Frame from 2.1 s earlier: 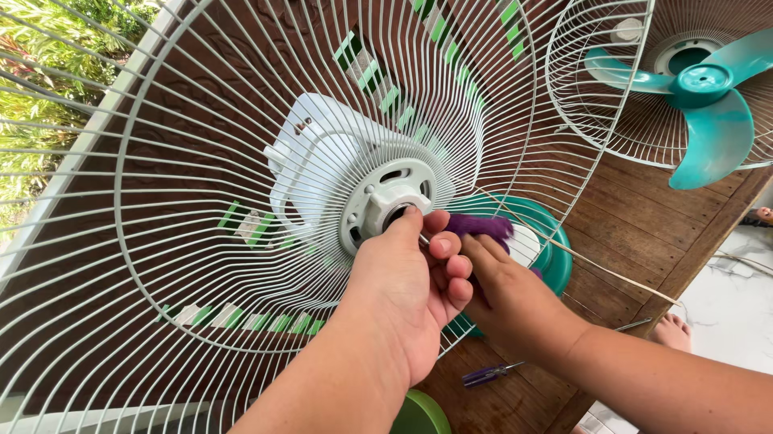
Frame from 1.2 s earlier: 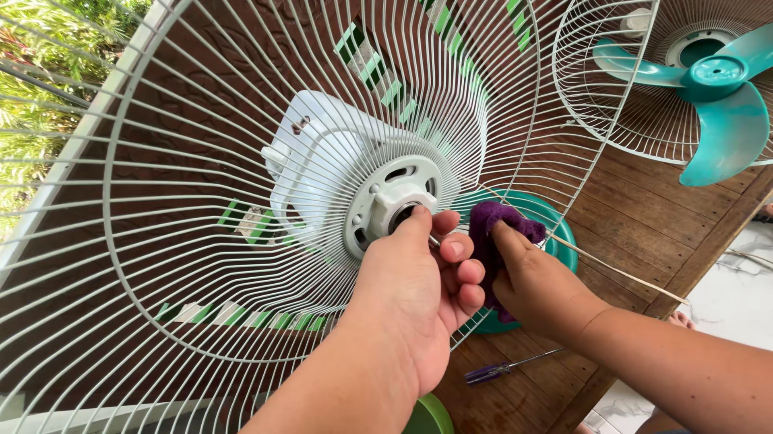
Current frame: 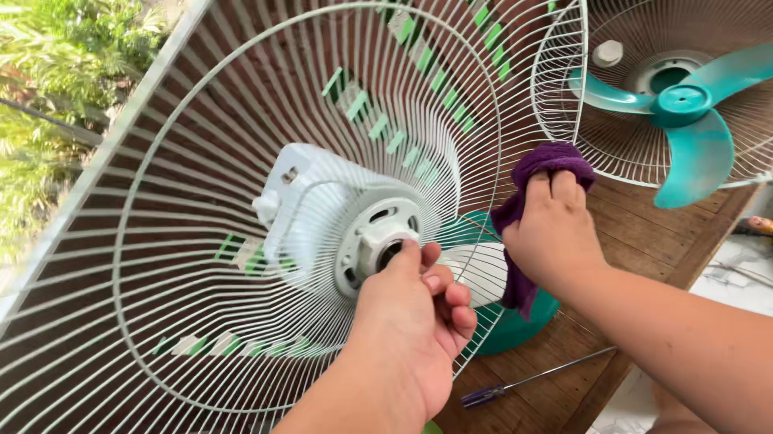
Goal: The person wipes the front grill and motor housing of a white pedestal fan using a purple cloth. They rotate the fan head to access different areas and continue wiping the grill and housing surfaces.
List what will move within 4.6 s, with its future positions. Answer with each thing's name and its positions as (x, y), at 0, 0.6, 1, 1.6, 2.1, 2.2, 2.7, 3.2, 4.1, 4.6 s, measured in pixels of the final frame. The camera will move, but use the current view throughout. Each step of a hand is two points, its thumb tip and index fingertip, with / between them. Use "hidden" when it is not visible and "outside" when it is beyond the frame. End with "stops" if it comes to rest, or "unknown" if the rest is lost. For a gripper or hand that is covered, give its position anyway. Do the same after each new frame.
purple cloth: (543, 181) (546, 168) (526, 169) (528, 151) (549, 153) (540, 150) (534, 149) (527, 152) (508, 167) (538, 172)
left hand: (404, 234)/(435, 255) (409, 238)/(441, 257) (416, 235)/(446, 252) (416, 239)/(447, 254) (403, 238)/(434, 253) (408, 240)/(440, 256) (401, 234)/(435, 250) (419, 239)/(448, 255) (417, 236)/(447, 252) (407, 240)/(440, 261)
right hand: (519, 221)/(537, 177) (501, 206)/(535, 154) (501, 196)/(517, 164) (498, 188)/(521, 144) (516, 199)/(546, 151) (512, 194)/(539, 149) (507, 190)/(529, 145) (496, 193)/(512, 157) (484, 199)/(495, 181) (532, 160)/(553, 112)

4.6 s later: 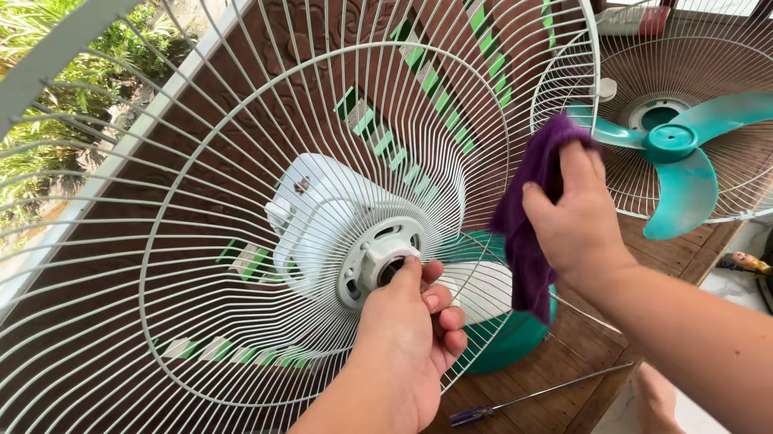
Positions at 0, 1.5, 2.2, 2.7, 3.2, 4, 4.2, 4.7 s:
purple cloth: (534, 199) (493, 216) (497, 216) (486, 219) (499, 217) (477, 220) (495, 213) (497, 210)
right hand: (529, 187)/(549, 145) (482, 234)/(489, 178) (491, 210)/(499, 164) (479, 220)/(488, 169) (494, 212)/(509, 168) (476, 227)/(481, 172) (489, 209)/(499, 166) (496, 209)/(508, 175)

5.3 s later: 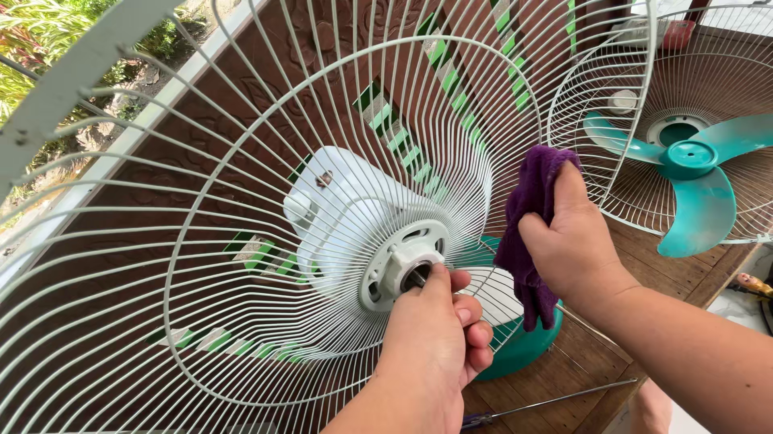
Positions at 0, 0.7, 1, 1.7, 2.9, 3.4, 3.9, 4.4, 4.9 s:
purple cloth: (529, 223) (533, 224) (526, 223) (496, 211) (481, 198) (483, 204) (483, 200) (507, 218) (499, 242)
right hand: (530, 213)/(538, 174) (540, 205)/(553, 169) (532, 207)/(538, 162) (488, 240)/(495, 183) (486, 246)/(484, 178) (492, 252)/(485, 182) (486, 257)/(481, 192) (489, 268)/(492, 212) (492, 245)/(473, 272)

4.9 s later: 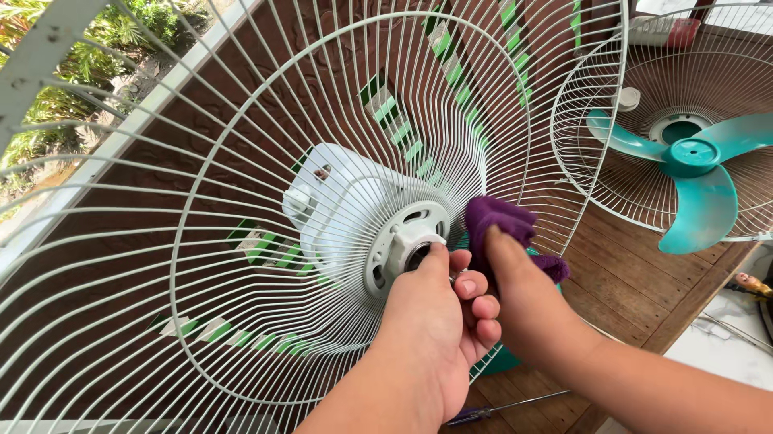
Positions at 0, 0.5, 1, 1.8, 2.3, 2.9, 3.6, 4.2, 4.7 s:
purple cloth: (500, 229) (504, 219) (518, 252) (493, 259) (515, 244) (507, 240) (508, 249) (520, 272) (497, 264)
right hand: (493, 232)/(473, 259) (491, 266)/(496, 222) (492, 244)/(470, 264) (471, 289)/(463, 274) (470, 271)/(495, 237) (475, 274)/(490, 215) (496, 248)/(480, 259) (489, 316)/(499, 260) (473, 308)/(458, 282)

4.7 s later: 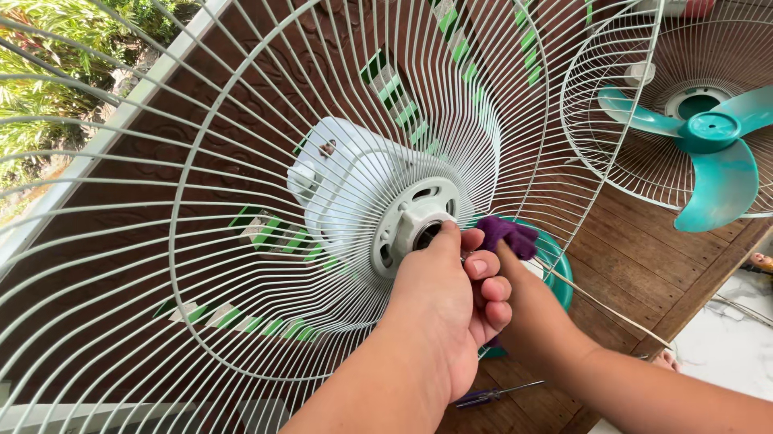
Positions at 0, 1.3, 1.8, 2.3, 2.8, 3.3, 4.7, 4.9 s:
purple cloth: (507, 237) (510, 244) (521, 256) (501, 243) (503, 249) (516, 261) (478, 307) (480, 298)
left hand: (447, 227)/(479, 246) (449, 226)/(483, 246) (451, 230)/(484, 246) (447, 225)/(482, 243) (442, 226)/(476, 244) (445, 232)/(478, 248) (405, 274)/(415, 247) (387, 292)/(395, 252)
right hand: (483, 284)/(467, 258) (494, 285)/(504, 252) (535, 268)/(531, 213) (483, 302)/(473, 278) (476, 297)/(462, 271) (516, 304)/(507, 277) (479, 303)/(476, 253) (487, 278)/(465, 228)

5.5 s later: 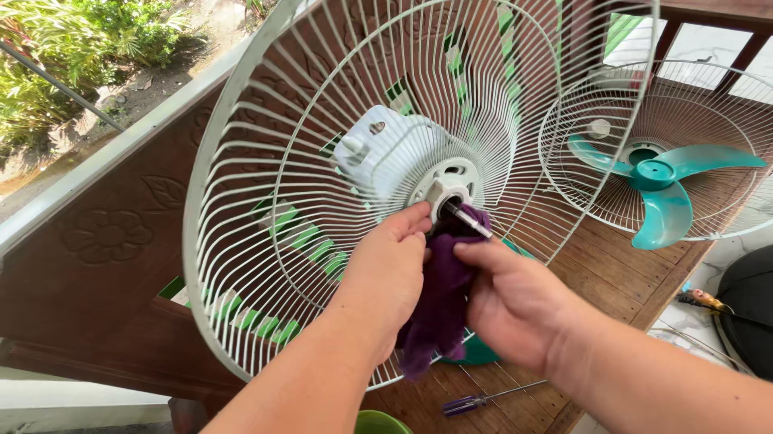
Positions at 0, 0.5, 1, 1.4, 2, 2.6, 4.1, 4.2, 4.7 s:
purple cloth: (442, 289) (469, 270) (473, 223) (467, 256) (462, 119) (452, 187) (462, 182) (485, 234) (530, 185)
white fan with wire grill and teal base: (443, 197) (442, 195) (435, 193) (435, 195) (427, 195) (426, 196) (424, 197) (434, 194) (440, 196)
left hand: (420, 237)/(429, 207) (445, 247)/(441, 205) (447, 247)/(427, 204) (446, 246)/(425, 204) (440, 249)/(426, 206) (436, 250)/(421, 214) (427, 243)/(412, 215) (432, 245)/(417, 220) (450, 222)/(427, 226)
right hand: (460, 246)/(438, 232) (475, 233)/(457, 221) (462, 227)/(457, 198) (463, 220)/(449, 202) (442, 201)/(437, 171) (441, 192)/(443, 176) (455, 174)/(459, 163) (473, 188)/(469, 194) (551, 121)/(543, 112)

